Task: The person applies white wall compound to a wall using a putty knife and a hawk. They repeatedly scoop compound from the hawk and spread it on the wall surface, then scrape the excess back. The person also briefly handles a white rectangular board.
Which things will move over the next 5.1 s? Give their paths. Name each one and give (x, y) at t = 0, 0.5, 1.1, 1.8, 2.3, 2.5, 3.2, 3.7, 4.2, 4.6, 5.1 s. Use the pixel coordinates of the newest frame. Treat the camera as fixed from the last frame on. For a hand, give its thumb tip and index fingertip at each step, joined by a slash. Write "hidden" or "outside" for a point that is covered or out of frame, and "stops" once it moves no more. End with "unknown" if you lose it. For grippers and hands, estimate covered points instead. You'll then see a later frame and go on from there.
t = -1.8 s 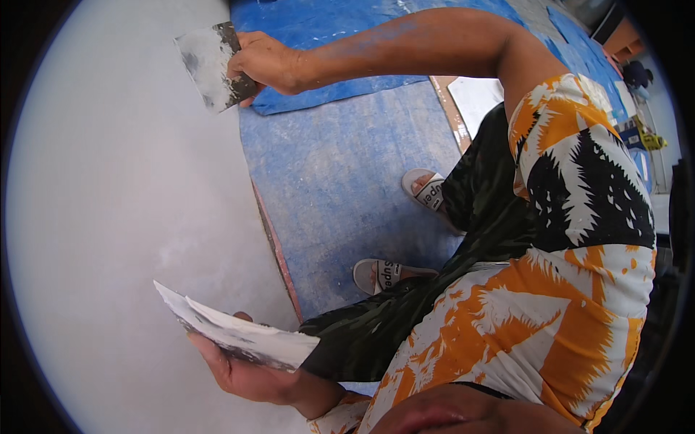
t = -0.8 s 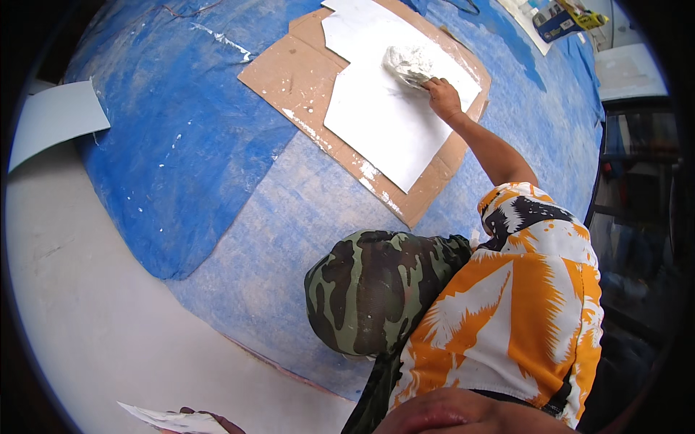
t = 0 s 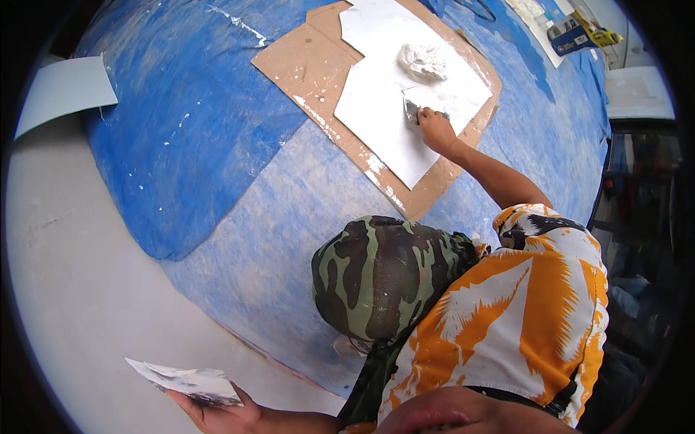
smaller metal putty scraper: (417, 109) (416, 89) (417, 115) (243, 259) (208, 217) (234, 321) (211, 342) (240, 326) (232, 323) (236, 337) (233, 363)
wide metal scraper blade (hawk): (189, 383) (198, 375) (219, 337) (238, 280) (211, 334) (212, 349) outside outside outside outside outside
left hand: (199, 381)/(159, 374) (178, 393)/(168, 367) (199, 345)/(196, 325) (222, 290)/(216, 271) (203, 352)/(193, 343) (207, 365)/(196, 357) outside outside outside outside outside
right hand: (429, 126)/(424, 115) (431, 102)/(421, 93) (435, 116)/(423, 112) (270, 242)/(241, 272) (225, 223)/(213, 225) (242, 285)/(233, 317) (213, 335)/(212, 342) (239, 330)/(234, 326) (233, 327)/(225, 322) (244, 343)/(232, 334) (246, 356)/(231, 349)

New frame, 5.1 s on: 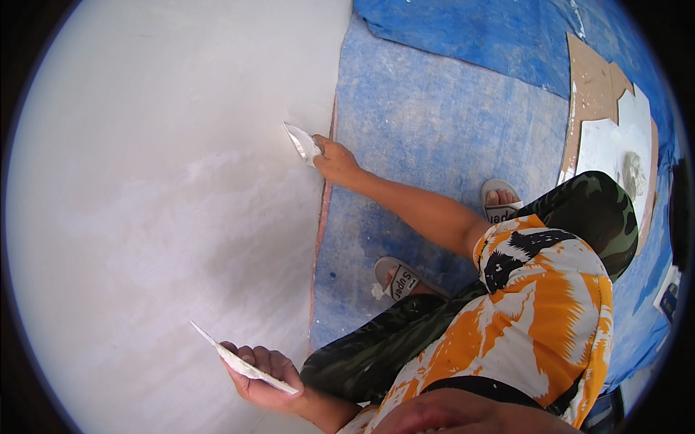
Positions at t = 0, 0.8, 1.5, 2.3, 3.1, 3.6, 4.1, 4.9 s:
smaller metal putty scraper: (303, 144) (277, 253) (328, 121) (314, 127) (256, 137) (306, 180) (371, 45) (646, 239)
wide metal scraper blade (hawk): (244, 363) (269, 317) (242, 367) (246, 378) (249, 373) (242, 331) (334, 212) (472, 260)
left hand: (227, 361)/(221, 339) (248, 317)/(255, 309) (236, 366)/(228, 341) (247, 382)/(232, 349) (240, 365)/(234, 345) (223, 338)/(221, 325) (301, 217)/(319, 197) (468, 245)/(468, 236)
right hand: (322, 154)/(317, 136) (303, 259)/(272, 241) (322, 127)/(324, 121) (311, 149)/(312, 131) (270, 171)/(272, 131) (308, 164)/(305, 171) (369, 40)/(374, 44) (649, 262)/(650, 251)

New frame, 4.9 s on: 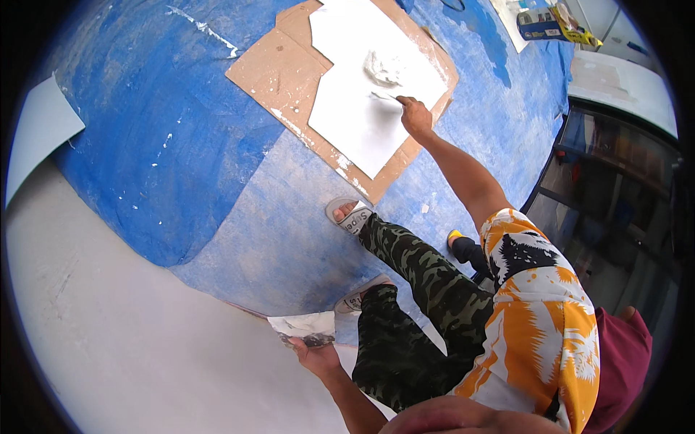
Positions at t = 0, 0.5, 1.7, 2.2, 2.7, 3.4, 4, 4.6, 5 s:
wide metal scraper blade (hawk): (304, 329) (344, 258) hidden hidden hidden hidden hidden hidden hidden
left hand: (293, 338)/(291, 319) (316, 285)/(310, 267) unknown

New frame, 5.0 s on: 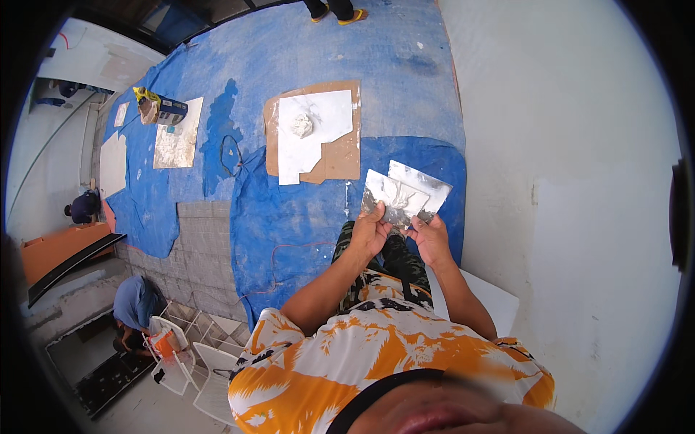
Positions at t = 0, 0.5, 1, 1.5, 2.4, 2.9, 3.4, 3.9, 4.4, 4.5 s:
smaller metal putty scraper: (425, 188) (328, 147) (322, 151) (319, 151) hidden hidden hidden hidden hidden hidden
wide metal scraper blade (hawk): (392, 200) (319, 158) (314, 159) (312, 157) hidden hidden hidden hidden hidden hidden
white rectangular board: (483, 304) (483, 304) (483, 304) (483, 304) (483, 304) (483, 304) (468, 325) (464, 324) (443, 329) (441, 331)
left hand: (381, 202)/(384, 197) (346, 207)/(347, 210) (346, 216)/(352, 213) (303, 244)/(301, 243) (418, 255)/(429, 247) (486, 285)/(499, 271) (489, 287)/(502, 277) (482, 281)/(497, 276) (439, 289)/(458, 276) (432, 289)/(452, 274)
right hand: (416, 217)/(415, 206) (343, 172)/(344, 169) (328, 167)/(333, 163) (388, 286)/(387, 286) (420, 380)/(423, 379) (453, 379)/(462, 380) (458, 379)/(469, 378) (452, 378)/(463, 379) (425, 387)/(438, 391) (425, 390)/(440, 393)

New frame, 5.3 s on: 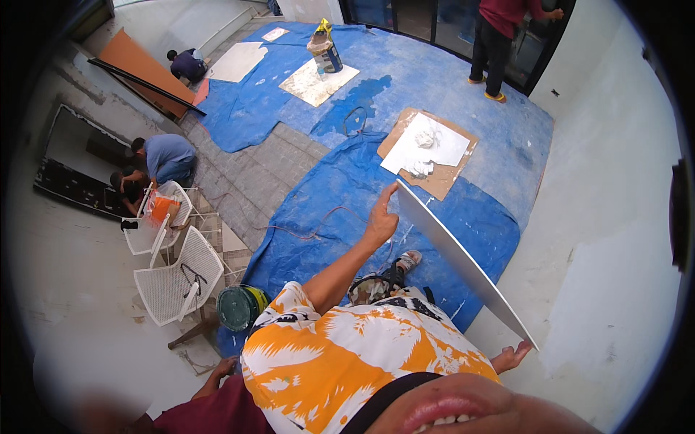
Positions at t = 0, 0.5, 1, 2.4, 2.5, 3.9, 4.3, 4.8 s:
white rectangular board: (462, 260) (430, 220) (441, 222) (291, 231) (287, 233) (226, 405) (215, 412) (206, 397)
left hand: (391, 216)/(396, 186) (342, 232)/(322, 206) (358, 225)/(335, 206) (270, 322)/(241, 326) (269, 324)/(241, 329) outside outside (244, 428)/outside
right hand: (509, 350)/(531, 341) (538, 246)/(546, 221) (552, 230)/(553, 220) (339, 131)/(322, 113) (332, 133)/(315, 115) (163, 332)/(152, 331) (155, 354)/(147, 358) (158, 351)/(152, 352)

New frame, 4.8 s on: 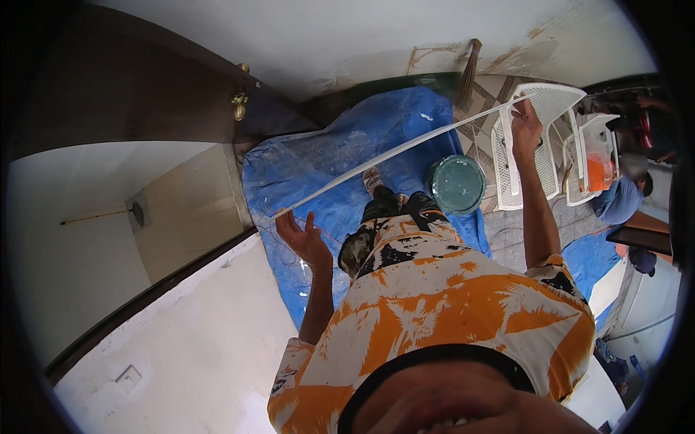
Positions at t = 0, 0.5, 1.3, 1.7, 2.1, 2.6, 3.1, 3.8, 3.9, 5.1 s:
white rectangular board: (396, 151) (413, 125) (427, 105) (421, 93) (419, 96) (417, 102) (407, 75) (400, 65) stops
left hand: (314, 223)/(284, 209) (341, 169)/(318, 155) (344, 130)/(324, 121) (350, 109)/(333, 102) (350, 114)/(338, 104) (353, 121)/(341, 112) (340, 87)/(332, 71) (335, 74)/(320, 62) (344, 88)/(330, 83) (399, 296)/(400, 293)
right hand: (517, 119)/(521, 95) (513, 123)/(518, 101) (521, 110)/(529, 92) (510, 100)/(516, 85) (503, 100)/(510, 89) (498, 105)/(505, 93) (483, 67)/(487, 58) (473, 53)/(478, 43) (471, 73)/(474, 68) (434, 189)/(437, 194)

